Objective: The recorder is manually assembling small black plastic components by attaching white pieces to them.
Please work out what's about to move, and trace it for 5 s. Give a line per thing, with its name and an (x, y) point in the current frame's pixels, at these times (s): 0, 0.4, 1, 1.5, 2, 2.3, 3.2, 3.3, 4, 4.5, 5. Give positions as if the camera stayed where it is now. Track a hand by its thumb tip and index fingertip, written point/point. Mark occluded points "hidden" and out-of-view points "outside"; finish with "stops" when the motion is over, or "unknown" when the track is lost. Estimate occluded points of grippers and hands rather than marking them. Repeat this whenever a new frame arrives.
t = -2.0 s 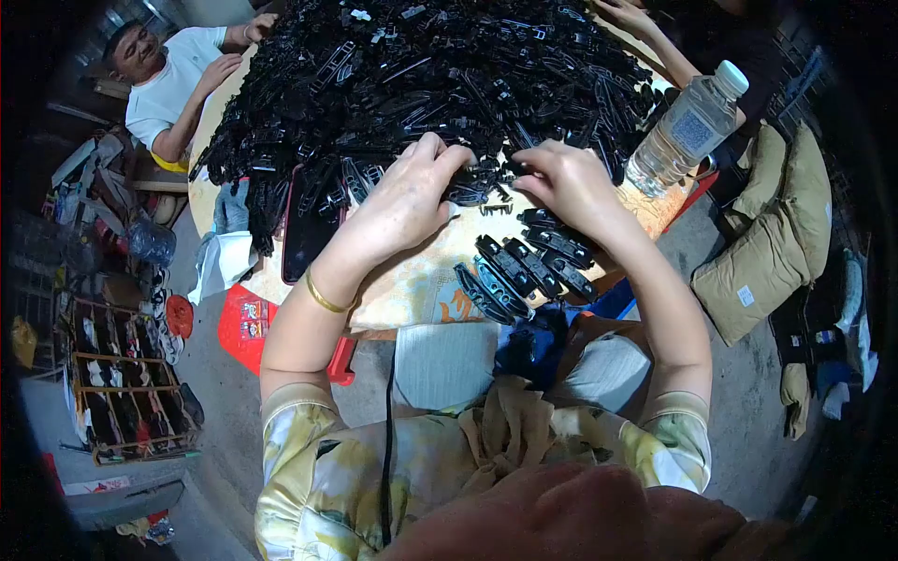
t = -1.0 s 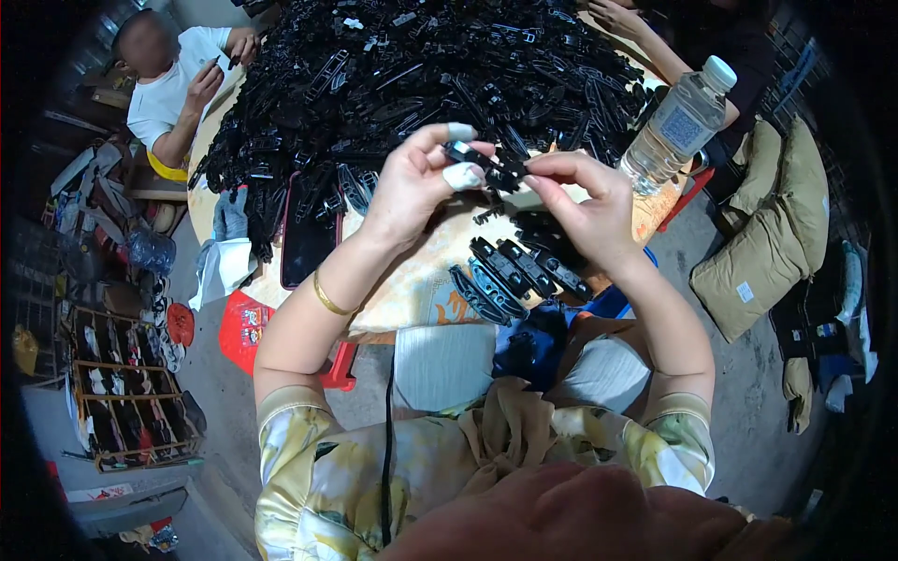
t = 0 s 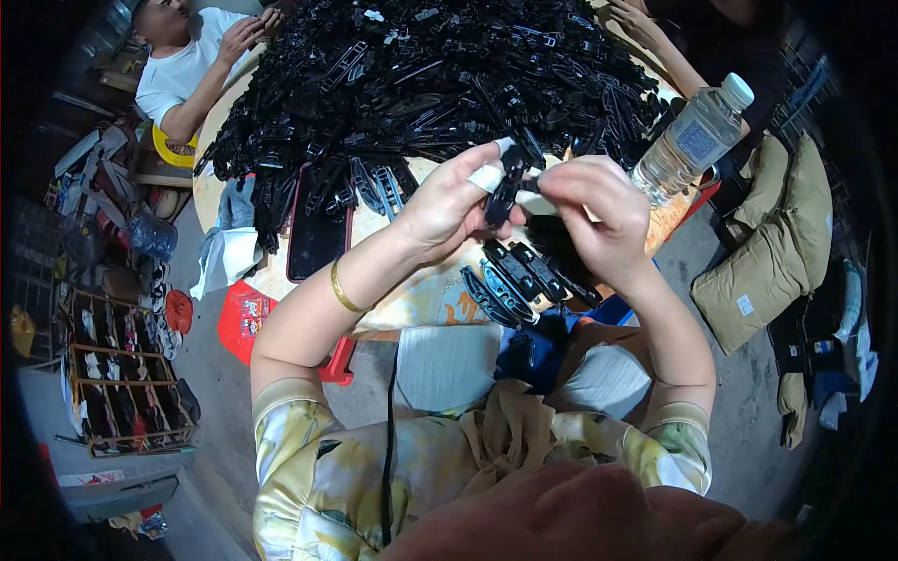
black hair clip: (505, 187) (503, 212) (521, 210) (558, 220) hidden hidden (562, 223) stops
black hair clip: hidden hidden hidden (440, 138) (461, 150) (506, 185) (533, 180) (558, 192) (562, 222) stops
black hair clip: hidden hidden hidden hidden hidden hidden hidden hidden (483, 157) (503, 172) (505, 175)
left hand: (494, 163)/(514, 153) (506, 186)/(517, 199) (511, 223)/(522, 190) (426, 152)/(430, 121) (481, 167)/(475, 143) (518, 202)/(522, 179) (521, 207)/(514, 141) (484, 187)/(487, 143) (466, 133)/(475, 137) (501, 186)/(507, 156) (509, 189)/(513, 156)
right hand: (553, 197)/(547, 183) (541, 224)/(528, 208) (540, 222)/(544, 189) (569, 218)/(569, 201) (535, 205)/(547, 197) (544, 200)/(543, 190) (559, 197)/(560, 173) (576, 197)/(571, 181) (543, 181)/(552, 168) (539, 183)/(545, 171) (539, 198)/(534, 183)

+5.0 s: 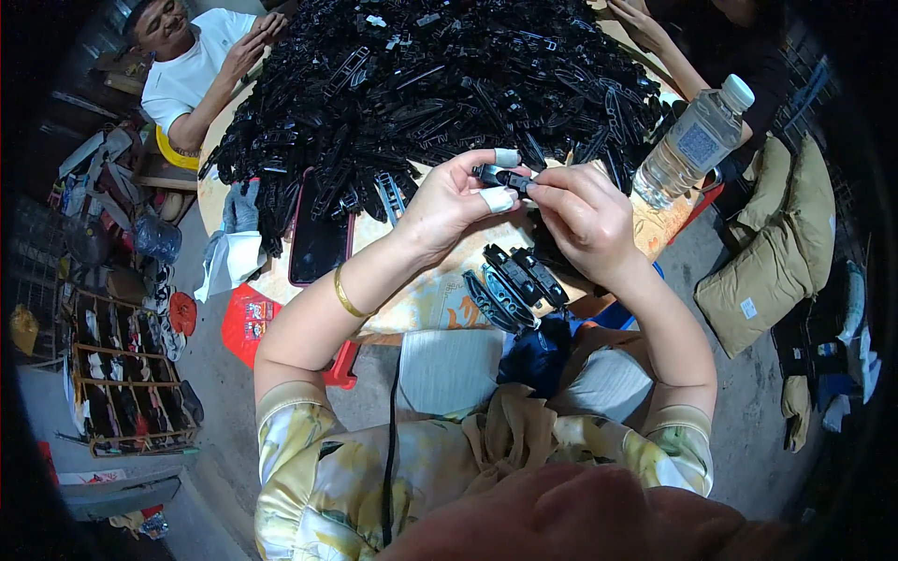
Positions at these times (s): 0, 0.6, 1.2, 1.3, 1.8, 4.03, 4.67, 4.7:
black hair clip: (508, 180) (511, 209) (522, 216) (529, 217) (562, 214) (566, 220) hidden hidden
black hair clip: (540, 278) (540, 278) (540, 278) (540, 278) (540, 278) (540, 278) (522, 268) (522, 267)
left hand: (512, 194)/(515, 161) (506, 184)/(522, 181) (508, 235)/(522, 209) (504, 233)/(522, 210) (443, 175)/(450, 145) (487, 217)/(467, 136) (458, 221)/(436, 158) (460, 218)/(439, 157)
right hand: (542, 202)/(537, 188) (546, 218)/(535, 204) (539, 234)/(542, 196) (543, 237)/(548, 202) (578, 225)/(580, 205) (554, 197)/(556, 175) (508, 299)/(495, 235) (507, 300)/(495, 236)

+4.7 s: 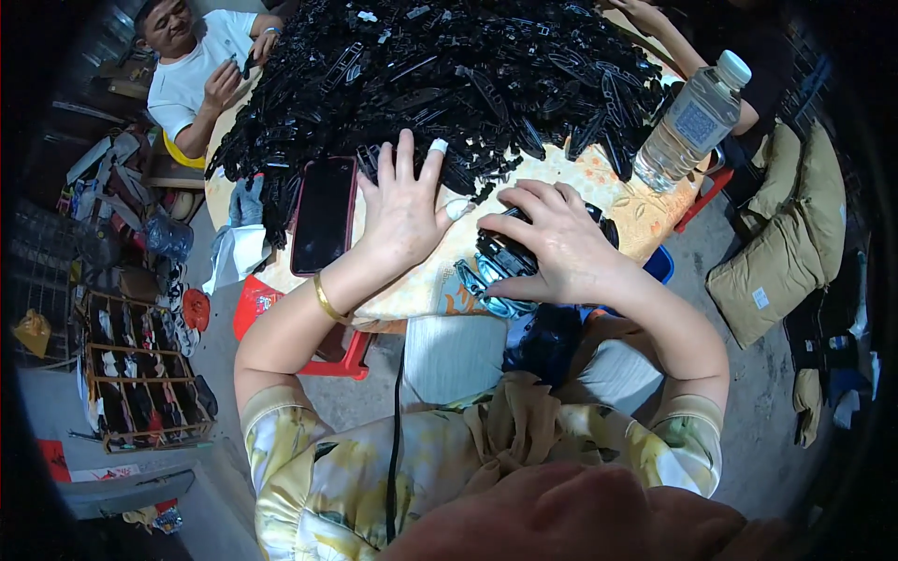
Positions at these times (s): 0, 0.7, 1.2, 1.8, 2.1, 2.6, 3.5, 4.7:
black hair clip: hidden hidden (508, 179) (514, 198) (517, 191) (517, 178) (566, 235) (549, 262)
black hair clip: hidden hidden hidden (547, 197) (547, 197) (547, 197) (547, 197) (519, 174)
left hand: (459, 205)/(436, 146) (505, 187)/(500, 129) (484, 193)/(502, 149) (510, 211)/(513, 179) (524, 211)/(520, 184) (527, 192)/(528, 173) (536, 212)/(544, 181) (527, 186)/(523, 148)
right hand: (505, 285)/(491, 221) (604, 298)/(606, 263) (529, 196)/(530, 175) (574, 179)/(578, 171) (563, 189)/(563, 179) (558, 205)/(551, 190) (580, 258)/(583, 237) (558, 177)/(563, 155)

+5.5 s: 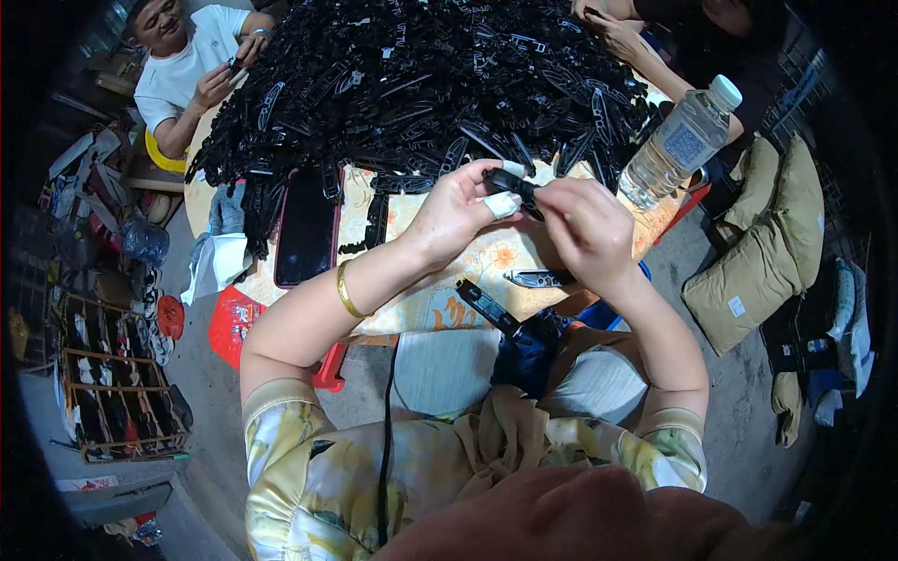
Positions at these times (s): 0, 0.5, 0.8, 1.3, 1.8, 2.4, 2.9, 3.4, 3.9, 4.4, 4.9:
black hair clip: (514, 189) (509, 219) (520, 215) (524, 222) (539, 255) hidden hidden hidden hidden hidden hidden
black hair clip: hidden hidden hidden hidden hidden hidden (465, 191) (437, 140) (482, 188) (507, 188) (506, 208)
glossy blue-black hair clip: (487, 306) (487, 306) (487, 306) (487, 306) (487, 306) (501, 289) hidden hidden hidden hidden hidden
left hand: (514, 200)/(518, 173) (509, 196)/(522, 203) (514, 210)/(524, 213) (513, 241)/(522, 199) (363, 246)/(377, 217) (453, 212)/(466, 185) (448, 206)/(457, 179) (442, 155)/(437, 124) (485, 192)/(480, 169) (510, 201)/(508, 175) (511, 222)/(515, 191)
right hand: (547, 207)/(545, 195) (542, 237)/(530, 217) (545, 240)/(528, 220) (537, 239)/(541, 212) (535, 318)/(511, 252) (505, 314)/(495, 268) (601, 326)/(605, 295) (460, 244)/(454, 217) (541, 210)/(547, 199) (539, 213)/(536, 197) (516, 231)/(519, 204)

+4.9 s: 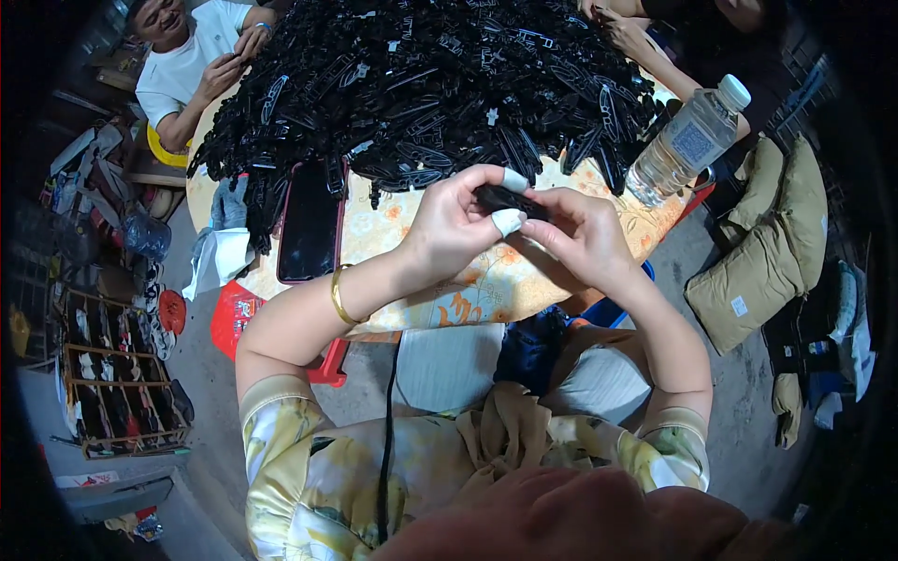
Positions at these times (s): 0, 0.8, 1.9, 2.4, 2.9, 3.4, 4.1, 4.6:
black hair clip: (512, 203) (527, 266) stops
black hair clip: hidden hidden (495, 180) (519, 186) (503, 199) (514, 200) (525, 226) (526, 245)
left hand: (517, 218)/(521, 186) (460, 183)/(472, 140) (511, 197)/(510, 170) (521, 201)/(527, 179) (500, 176)/(517, 180) (513, 205)/(518, 203) (496, 239)/(519, 213) (433, 188)/(434, 153)
right hand: (522, 227)/(524, 200) (505, 209)/(512, 198) (534, 194)/(531, 183) (551, 202)/(551, 196) (545, 212)/(535, 200) (543, 230)/(531, 209) (534, 241)/(542, 214) (548, 256)/(546, 235)

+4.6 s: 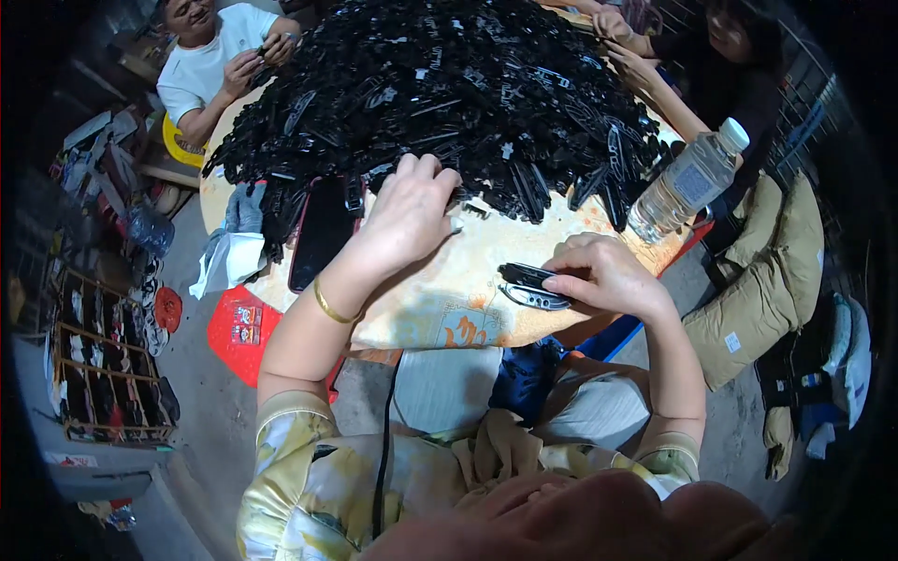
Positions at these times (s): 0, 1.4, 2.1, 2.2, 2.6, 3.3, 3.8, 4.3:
black hair clip: hidden hidden (496, 195) (492, 193) (502, 204) (506, 203) (514, 207) (514, 225)
left hand: (448, 215)/(452, 182) (488, 259)/(503, 240) (498, 222)/(493, 187) (501, 216)/(496, 180) (506, 211)/(497, 179) (502, 208)/(500, 184) (500, 212)/(501, 189) (513, 236)/(517, 214)
right hand: (553, 288)/(551, 269) (523, 228)/(510, 211) (533, 238)/(526, 217) (532, 243)/(528, 222) (541, 241)/(540, 229) (530, 243)/(541, 235) (551, 243)/(558, 233) (547, 241)/(547, 230)

